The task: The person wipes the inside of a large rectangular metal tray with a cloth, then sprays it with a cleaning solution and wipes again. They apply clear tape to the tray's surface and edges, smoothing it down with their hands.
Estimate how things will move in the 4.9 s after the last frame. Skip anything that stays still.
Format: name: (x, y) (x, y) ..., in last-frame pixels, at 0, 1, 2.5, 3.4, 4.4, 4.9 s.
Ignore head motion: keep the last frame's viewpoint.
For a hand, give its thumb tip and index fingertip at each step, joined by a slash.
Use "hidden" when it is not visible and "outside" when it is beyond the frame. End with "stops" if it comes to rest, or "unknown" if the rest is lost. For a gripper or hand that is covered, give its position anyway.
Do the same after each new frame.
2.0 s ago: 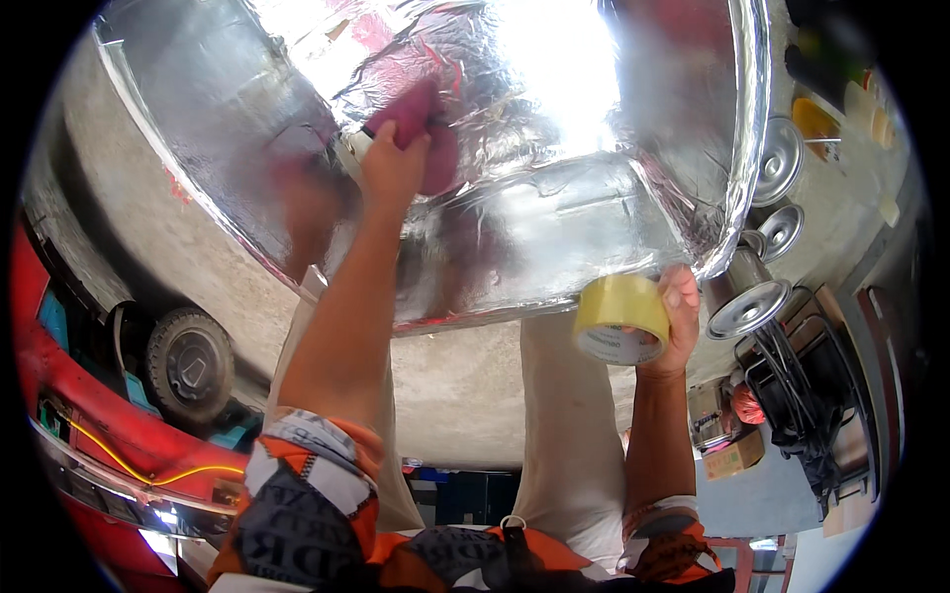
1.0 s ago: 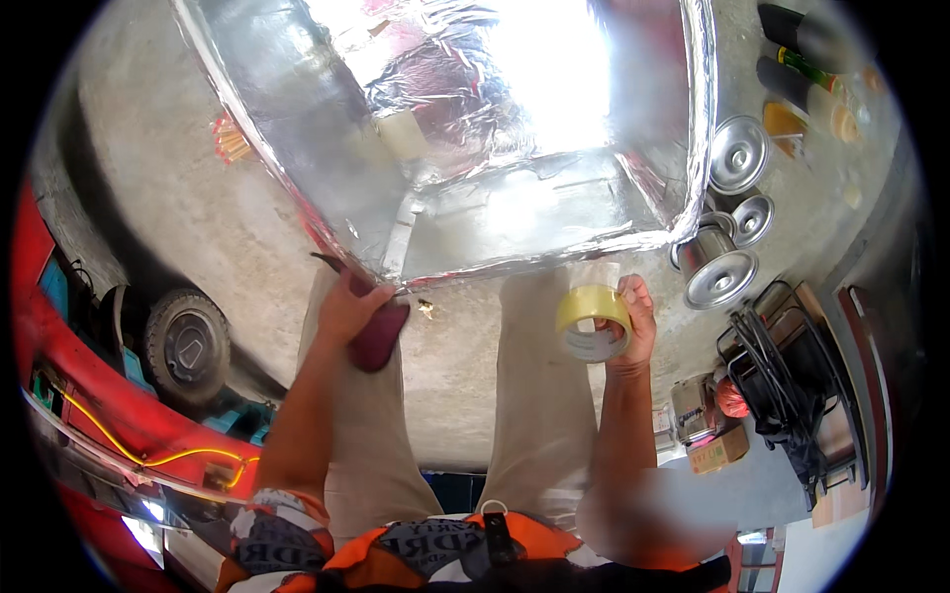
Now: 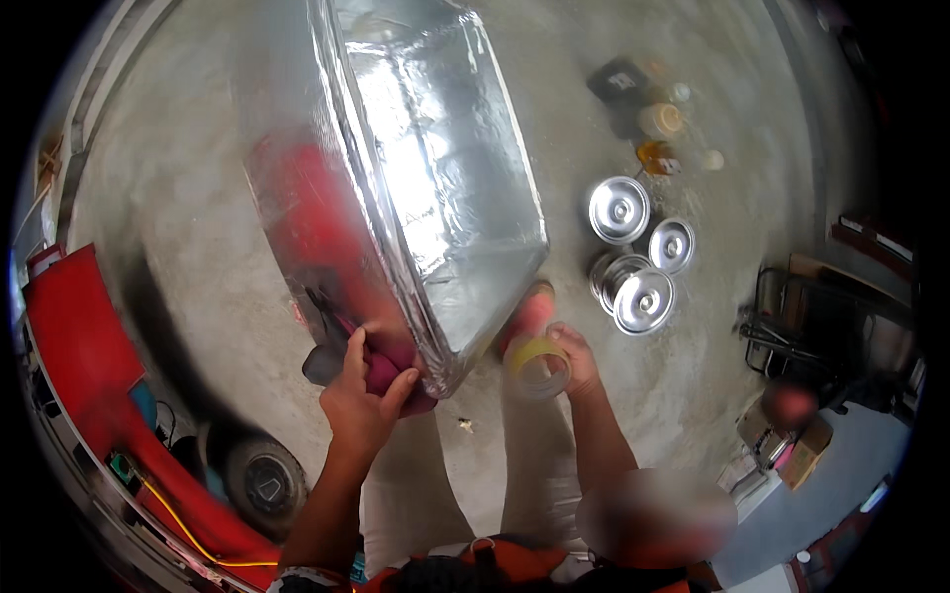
large foil-lined rectangular tray: (398, 185) (400, 174) (425, 166) (443, 172) (407, 182) (407, 182)
magenta cloth: (378, 374) (335, 351) (345, 345) (370, 316) (320, 398) hidden
roll of clear yellowish tape: (537, 366) (502, 384) (514, 380) (404, 359) (521, 378) (366, 407)
left hand: (407, 378)/(361, 332) (296, 316)/(308, 316) (294, 310)/(295, 297) (370, 324)/(372, 310) (321, 404)/(323, 397) (95, 503)/(94, 496)
right hand: (555, 329)/(548, 331) (492, 356)/(491, 357) (527, 341)/(519, 336) (403, 324)/(401, 326) (539, 340)/(533, 350) (354, 370)/(354, 379)

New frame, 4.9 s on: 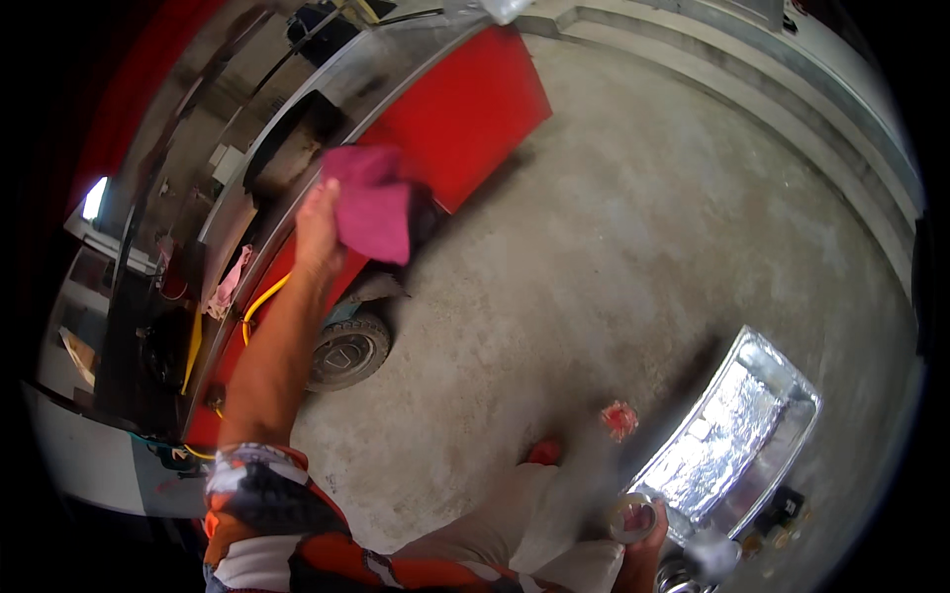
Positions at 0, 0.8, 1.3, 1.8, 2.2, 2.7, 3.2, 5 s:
magenta cloth: (371, 200) (361, 236) hidden hidden hidden hidden hidden hidden
roll of clear yellowish tape: (631, 517) (655, 482) (700, 554) (687, 565) (681, 571) (676, 571) (687, 567) (672, 561)
strip of clear tape: hidden hidden hidden hidden hidden hidden (683, 546) (672, 528)
left hand: (333, 181)/(344, 179) (638, 434)/(641, 431) (709, 528)/(706, 530) (717, 536)/(714, 541) (703, 542)/(699, 548) (702, 542)/(700, 545) (690, 533)/(684, 541) (683, 506)/(682, 505)
right hand: (660, 503)/(650, 503) (690, 461)/(686, 459) (728, 539)/(723, 535) (712, 549)/(708, 546) (705, 550)/(700, 547) (699, 552)/(693, 546) (705, 556)/(703, 541) (671, 565)/(673, 552)

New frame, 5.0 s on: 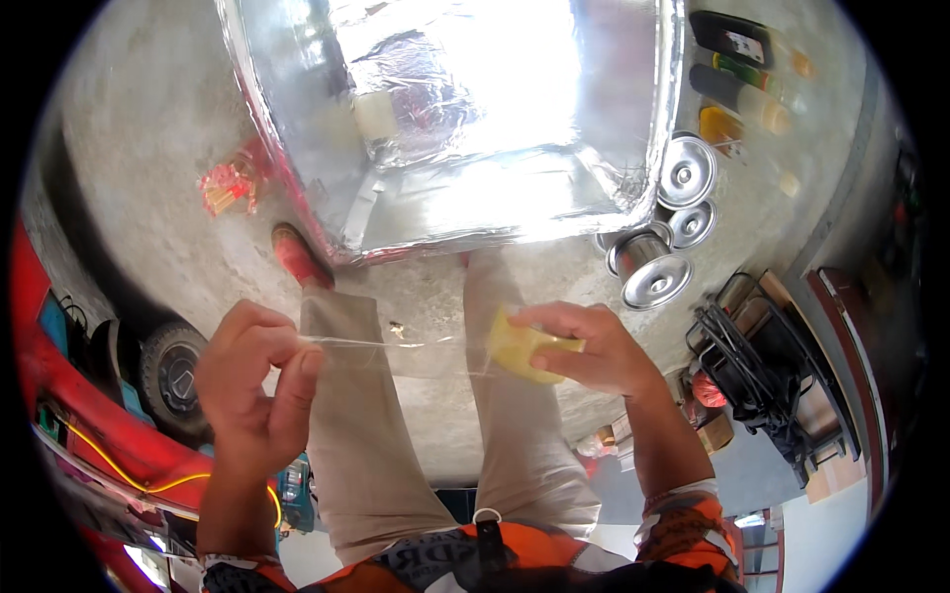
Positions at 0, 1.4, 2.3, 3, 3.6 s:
roll of clear yellowish tape: (531, 348) (477, 334) (584, 322) (597, 295) (624, 300)
strip of clear tape: (401, 357) (353, 334) hidden hidden hidden
left hand: (314, 350)/(305, 358) (277, 333)/(274, 330) (202, 405)/(222, 414) (195, 363)/(208, 365) (179, 359)/(193, 375)
right hand: (535, 361)/(521, 320) (466, 334)/(471, 310) (605, 406)/(602, 360) (594, 352)/(593, 317) (629, 367)/(623, 330)

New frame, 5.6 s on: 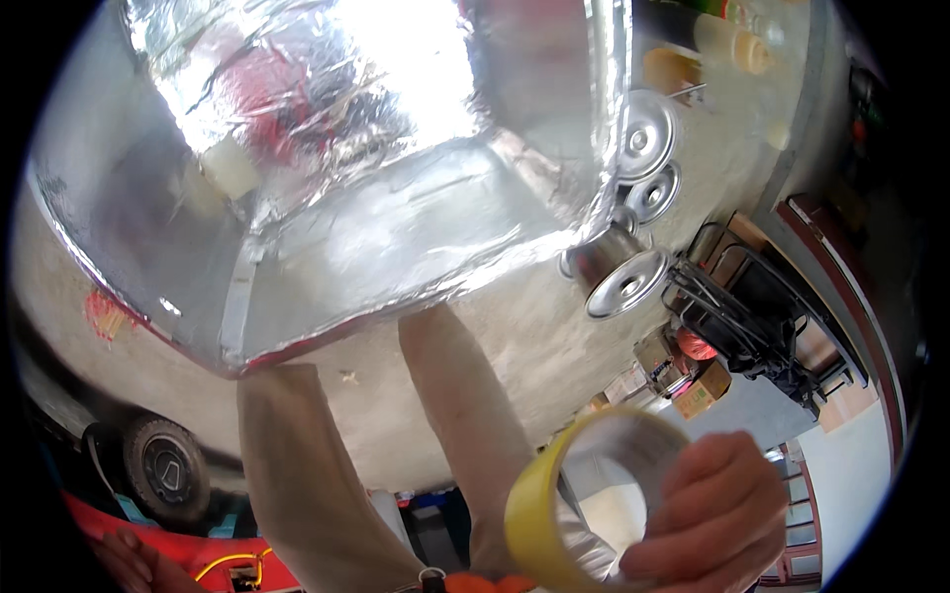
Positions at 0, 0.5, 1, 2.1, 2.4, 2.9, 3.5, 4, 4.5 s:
roll of clear yellowish tape: (598, 500) (630, 501) (611, 455) (634, 295) (639, 296) (621, 314) stops
strip of clear tape: hidden hidden hidden (297, 498) (272, 458) (284, 405) (360, 170) (370, 166) (376, 170)
right hand: outside (678, 586)/outside (697, 491)/(689, 494) (623, 298)/(646, 304) (617, 317)/(661, 301) (533, 388)/(484, 355) (466, 111)/(472, 92) (460, 121)/(460, 113) (459, 126)/(460, 120)

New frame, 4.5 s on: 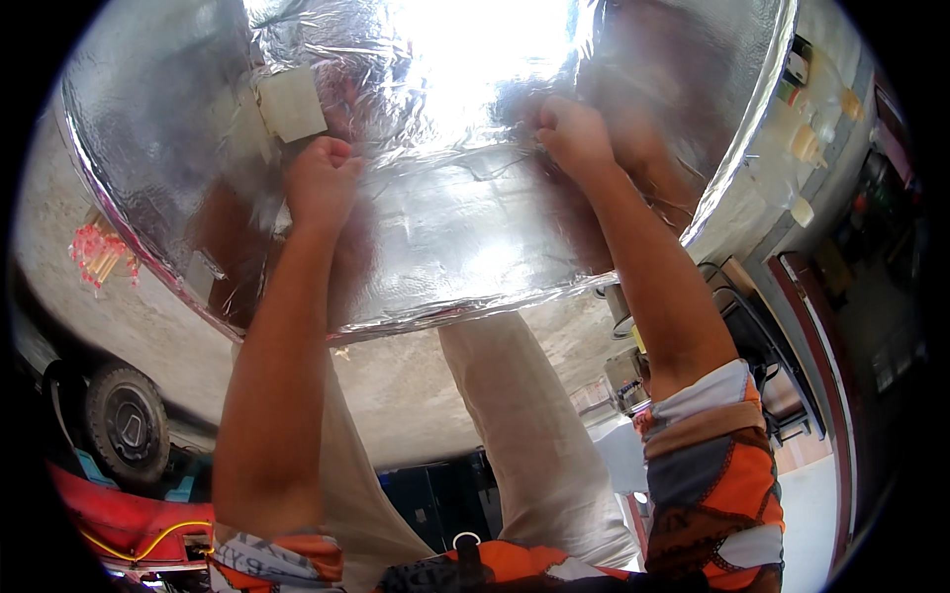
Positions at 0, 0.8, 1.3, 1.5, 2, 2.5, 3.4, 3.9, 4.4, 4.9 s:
strip of clear tape: (448, 150) (450, 155) (443, 156) (444, 154) (430, 159) (414, 163) (386, 169) (421, 193) stops
left hand: (356, 163)/(344, 157) (361, 158)/(352, 155) (357, 163)/(347, 157) (362, 160)/(353, 156) (357, 157)/(354, 153) (356, 157)/(352, 156) (348, 159)/(341, 161) (351, 186)/(366, 177) (423, 217)/(411, 207) (449, 227)/(442, 208)
right hand: (543, 131)/(545, 125) (542, 136)/(551, 132) (516, 143)/(519, 139) (517, 145)/(521, 143) (479, 156)/(477, 156) (433, 176)/(428, 169) (411, 188)/(401, 176) (469, 178)/(457, 174) (495, 203)/(482, 182) (477, 221)/(472, 181)

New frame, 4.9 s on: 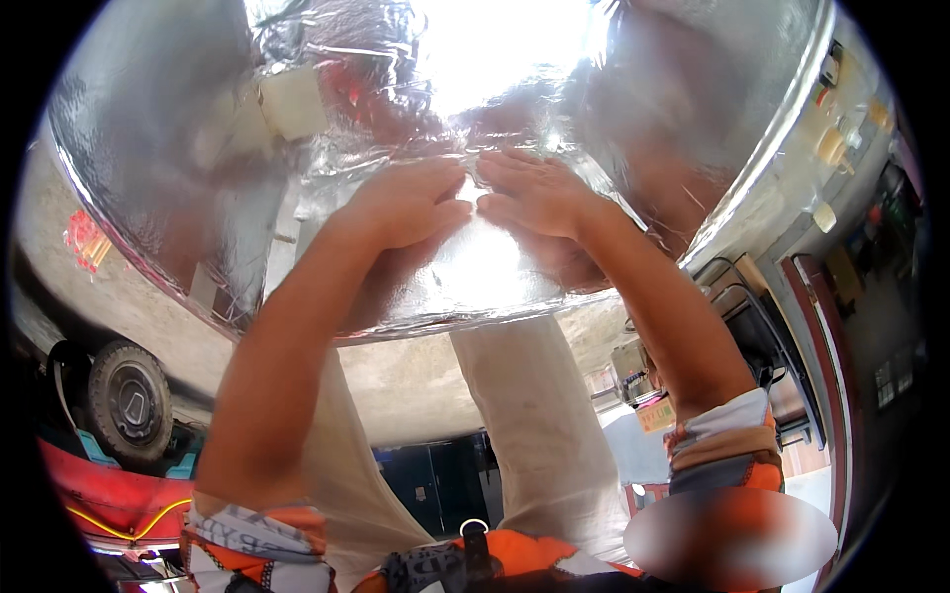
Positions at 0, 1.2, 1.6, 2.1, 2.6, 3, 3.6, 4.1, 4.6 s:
left hand: (460, 208)/(454, 188) (339, 174)/(344, 172) (358, 170)/(366, 166) (330, 182)/(338, 176) (372, 221)/(362, 222) (373, 184)/(360, 188) (373, 185)/(354, 189) (374, 172)/(358, 175) (375, 170)/(361, 177)
right hand: (490, 203)/(487, 161) (519, 157)/(516, 147) (527, 150)/(526, 147) (530, 152)/(528, 143) (503, 172)/(495, 159) (498, 169)/(495, 155) (499, 169)/(497, 158) (490, 165)/(494, 161) (403, 158)/(428, 149)

